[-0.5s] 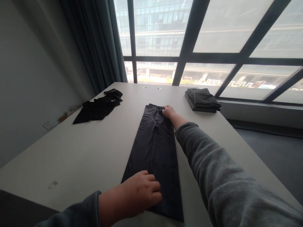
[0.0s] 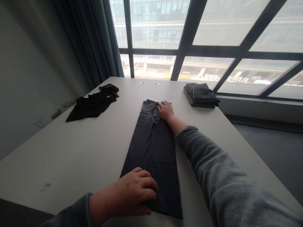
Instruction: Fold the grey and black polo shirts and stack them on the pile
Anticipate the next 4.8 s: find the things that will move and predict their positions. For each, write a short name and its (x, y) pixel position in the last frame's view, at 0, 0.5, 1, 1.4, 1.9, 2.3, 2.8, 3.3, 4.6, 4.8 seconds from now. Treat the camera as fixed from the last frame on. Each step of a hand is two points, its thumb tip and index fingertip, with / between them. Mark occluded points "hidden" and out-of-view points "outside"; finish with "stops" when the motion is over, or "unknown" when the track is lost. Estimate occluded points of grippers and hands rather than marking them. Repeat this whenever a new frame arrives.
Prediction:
grey polo shirt: (153, 145) (152, 144) (152, 147) (153, 149) (152, 149) (152, 155) (153, 165) (155, 166) (155, 144) (154, 143)
left hand: (151, 214)/(154, 199) (146, 201)/(153, 201) (115, 188)/(122, 186) (119, 192)/(126, 192) (115, 188)/(124, 186) (116, 197)/(124, 198) (112, 222)/(121, 226) (117, 198)/(124, 191) (132, 147)/(130, 147) (133, 136)/(132, 136)
right hand: (158, 106)/(158, 103) (170, 168)/(161, 161) (177, 212)/(169, 202) (180, 214)/(169, 210) (178, 209)/(168, 206) outside/(168, 221) outside (191, 210)/(181, 198) (176, 153)/(178, 156) (178, 142)/(176, 141)

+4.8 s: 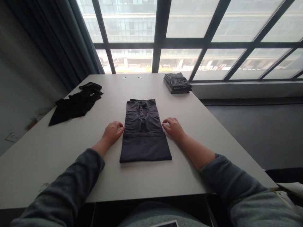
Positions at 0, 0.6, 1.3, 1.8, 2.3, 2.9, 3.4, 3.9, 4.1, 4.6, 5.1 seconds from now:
grey polo shirt: (143, 130) (144, 135) (144, 136) (144, 136) (144, 132) (144, 137) (144, 139) (144, 138) (144, 138) (144, 137) (144, 135)
left hand: (123, 127)/(122, 128) (129, 107)/(129, 102) (130, 101)/(130, 99) (133, 101)/(132, 97) (130, 100)/(128, 96) (126, 123)/(129, 123) (141, 122)/(143, 114) (138, 119)/(138, 111) (123, 112)/(122, 110) (130, 114)/(127, 109) (129, 116)/(127, 111)
right hand: (163, 124)/(162, 124) (153, 107)/(152, 102) (152, 101)/(153, 96) (150, 100)/(151, 97) (154, 97)/(154, 92) (162, 122)/(153, 122) (148, 120)/(147, 111) (149, 120)/(148, 111) (155, 115)/(158, 109) (155, 112)/(156, 110) (158, 112)/(156, 106)

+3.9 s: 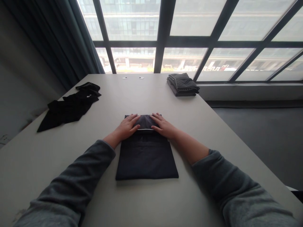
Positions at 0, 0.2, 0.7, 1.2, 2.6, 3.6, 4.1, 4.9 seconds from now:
grey polo shirt: (145, 147) (145, 147) (146, 146) (146, 146) (145, 157) (144, 156) (145, 158) (146, 159)
left hand: (138, 125)/(139, 116) (122, 117)/(121, 114) (130, 120)/(126, 114) (128, 123)/(126, 118) (145, 163)/(150, 148) (140, 154)/(146, 146) (140, 164)/(146, 149) (137, 167)/(142, 163)
right hand: (151, 126)/(150, 116) (158, 121)/(161, 113) (158, 118)/(159, 115) (162, 119)/(160, 112) (155, 154)/(146, 145) (156, 184)/(142, 177) (161, 184)/(147, 177) (154, 152)/(150, 140)

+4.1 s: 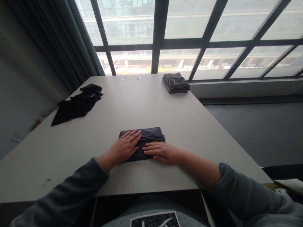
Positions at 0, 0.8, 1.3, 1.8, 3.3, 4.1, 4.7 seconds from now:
left hand: (138, 146)/(142, 135) (134, 146)/(139, 144) (132, 142)/(129, 131) (125, 158)/(128, 155) (140, 161)/(135, 161) (159, 155)/(158, 157) (134, 141)/(132, 132)
right hand: (153, 158)/(142, 153) (148, 137)/(145, 128) (149, 151)/(153, 130) (143, 136)/(139, 136) (141, 131)/(144, 131) (146, 130)/(151, 131) (149, 147)/(148, 133)

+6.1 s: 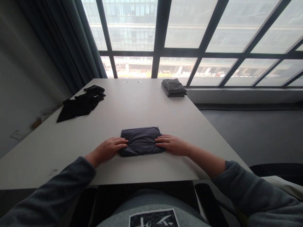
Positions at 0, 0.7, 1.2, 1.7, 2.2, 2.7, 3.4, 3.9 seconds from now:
grey polo shirt: (141, 141) (144, 141) (147, 140) (147, 140) (149, 133) (158, 106) (169, 90) (174, 83)
left hand: (120, 147)/(128, 147) (124, 131)/(125, 133) (144, 141)/(146, 131) (144, 139)/(144, 128) (135, 130)/(136, 128) (130, 131)/(130, 125) stops
right hand: (164, 148)/(154, 147) (162, 129)/(160, 130) (157, 128)/(157, 129) (158, 136)/(151, 129) (161, 128)/(153, 121) (166, 100)/(158, 95) unknown

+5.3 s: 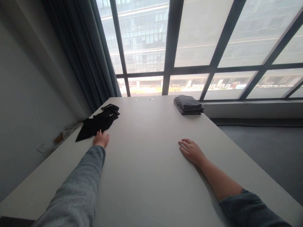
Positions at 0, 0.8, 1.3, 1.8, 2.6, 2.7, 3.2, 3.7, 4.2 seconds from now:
black polo shirt with striped cuffs: (97, 124) (93, 133) (91, 140) (125, 156) (130, 153) (131, 152) (135, 151) (135, 152) (135, 154)
right hand: (181, 147)/(178, 143) (181, 147)/(178, 143) (182, 147)/(178, 143) (172, 159)/(161, 151) (166, 168)/(162, 159) (168, 151)/(167, 151) (170, 146)/(170, 147) (168, 148)/(168, 145) (168, 149)/(168, 150)

